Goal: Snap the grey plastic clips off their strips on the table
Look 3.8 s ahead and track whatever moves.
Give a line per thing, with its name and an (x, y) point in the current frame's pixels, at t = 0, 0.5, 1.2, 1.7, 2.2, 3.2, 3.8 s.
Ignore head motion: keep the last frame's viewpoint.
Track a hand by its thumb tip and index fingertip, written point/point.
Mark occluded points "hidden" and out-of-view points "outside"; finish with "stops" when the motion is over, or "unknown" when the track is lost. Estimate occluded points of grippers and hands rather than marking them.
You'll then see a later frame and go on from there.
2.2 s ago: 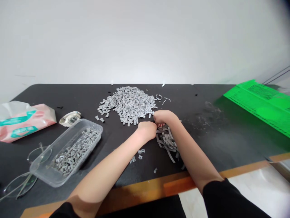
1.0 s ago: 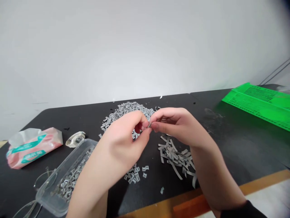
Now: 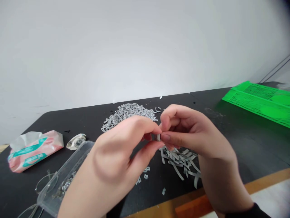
grey strip: (159, 137) (156, 131) (163, 124) (155, 124) (156, 122) (151, 123) (156, 117)
small grey plastic clip: (158, 137) (151, 132) (158, 122) (163, 126) (163, 124) (156, 120) (158, 119)
left hand: (155, 138)/(158, 139) (153, 133)/(157, 132) (168, 125)/(162, 118) (167, 130)/(168, 122) (166, 127)/(168, 120) (153, 121)/(152, 126) (166, 121)/(161, 119)
right hand: (160, 142)/(169, 132) (159, 135)/(164, 128) (174, 124)/(169, 123) (162, 129)/(168, 126) (161, 131)/(169, 122) (159, 116)/(156, 112) (161, 127)/(164, 121)

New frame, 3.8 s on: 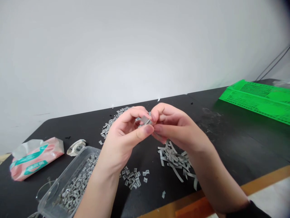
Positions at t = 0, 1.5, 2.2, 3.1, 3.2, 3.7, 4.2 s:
grey strip: (146, 121) (155, 118) (152, 130) (149, 130) (149, 131) (147, 128) (142, 126)
small grey plastic clip: (149, 122) (155, 119) (152, 130) (150, 130) (150, 131) (147, 128) hidden
left hand: (156, 124)/(151, 122) (129, 124)/(132, 118) (145, 134)/(149, 137) (142, 131)/(147, 132) (141, 130)/(147, 133) (138, 126)/(140, 134) (136, 126)/(134, 137)
right hand: (152, 129)/(155, 124) (153, 117)/(151, 121) (147, 134)/(155, 136) (142, 140)/(144, 138) (142, 141)/(143, 137) (142, 132)/(141, 136) (142, 128)/(136, 131)

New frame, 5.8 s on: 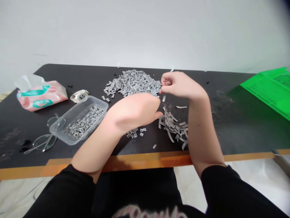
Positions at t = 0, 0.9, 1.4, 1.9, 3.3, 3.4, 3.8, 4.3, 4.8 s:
grey strip: hidden hidden (222, 215) outside (144, 115) (144, 116) (143, 124) (145, 126) (144, 121)
small grey plastic clip: hidden hidden hidden hidden hidden hidden (144, 131) (144, 130) (142, 122)
left hand: (159, 112)/(148, 115) outside unknown
right hand: (165, 90)/(166, 89) (186, 127)/(179, 130) (223, 214)/(214, 202) outside (146, 116)/(142, 115) (146, 116)/(142, 116) (144, 124)/(141, 125) (145, 125)/(141, 126) (144, 121)/(144, 121)

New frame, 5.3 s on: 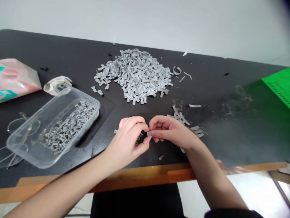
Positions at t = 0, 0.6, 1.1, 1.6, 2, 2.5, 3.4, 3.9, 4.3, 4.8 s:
grey strip: (150, 133) (150, 126) (146, 129) (145, 130) (144, 131) (145, 129) (148, 129) (150, 129) (149, 126) (150, 124)
small grey plastic clip: (149, 134) (146, 126) (150, 131) (149, 131) (147, 129) (147, 129) (145, 128) (150, 129) (149, 126) (150, 124)
left hand: (146, 134)/(148, 133) (146, 128)/(146, 129) (148, 132)/(148, 130) (147, 132)/(149, 131) (144, 129)/(144, 127) (144, 129)/(143, 128) (143, 131)/(144, 131) (146, 131)/(150, 129) (141, 127)/(144, 129) (142, 127)/(146, 130)
right hand: (148, 137)/(150, 130) (151, 125)/(150, 121) (151, 131)/(152, 133) (147, 132)/(150, 128) (144, 128)/(143, 124) (150, 126)/(150, 122) (152, 130)/(150, 128) (149, 132)/(150, 124) (147, 127)/(147, 126) (147, 124)/(147, 126)

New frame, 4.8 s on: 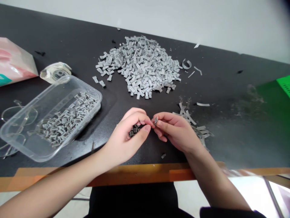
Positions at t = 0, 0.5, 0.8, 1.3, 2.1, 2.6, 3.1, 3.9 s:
grey strip: (156, 122) (157, 127) (154, 124) (152, 131) (155, 126) (155, 125) (154, 127) (154, 127)
small grey plastic clip: (156, 122) (157, 127) (156, 124) (154, 131) (155, 126) stops
right hand: (153, 122)/(152, 123) (155, 122)/(155, 132) (155, 125)/(151, 121) (152, 135)/(154, 121) (153, 131)/(155, 125) (151, 133)/(157, 125) (148, 133)/(154, 128) (155, 129)/(156, 123)

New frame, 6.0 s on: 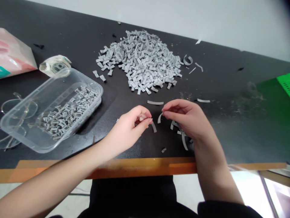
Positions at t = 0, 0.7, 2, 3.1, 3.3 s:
grey strip: (160, 117) (152, 117) (156, 114) (155, 115) (157, 117)
left hand: (152, 120)/(151, 121) (154, 115)/(151, 115) (153, 114)/(150, 115) (153, 115)/(156, 113) (153, 116)/(158, 115)
right hand: (162, 114)/(164, 110) (156, 125)/(152, 121) (154, 119)/(151, 128) (158, 114)/(157, 127) (160, 115)/(160, 129)

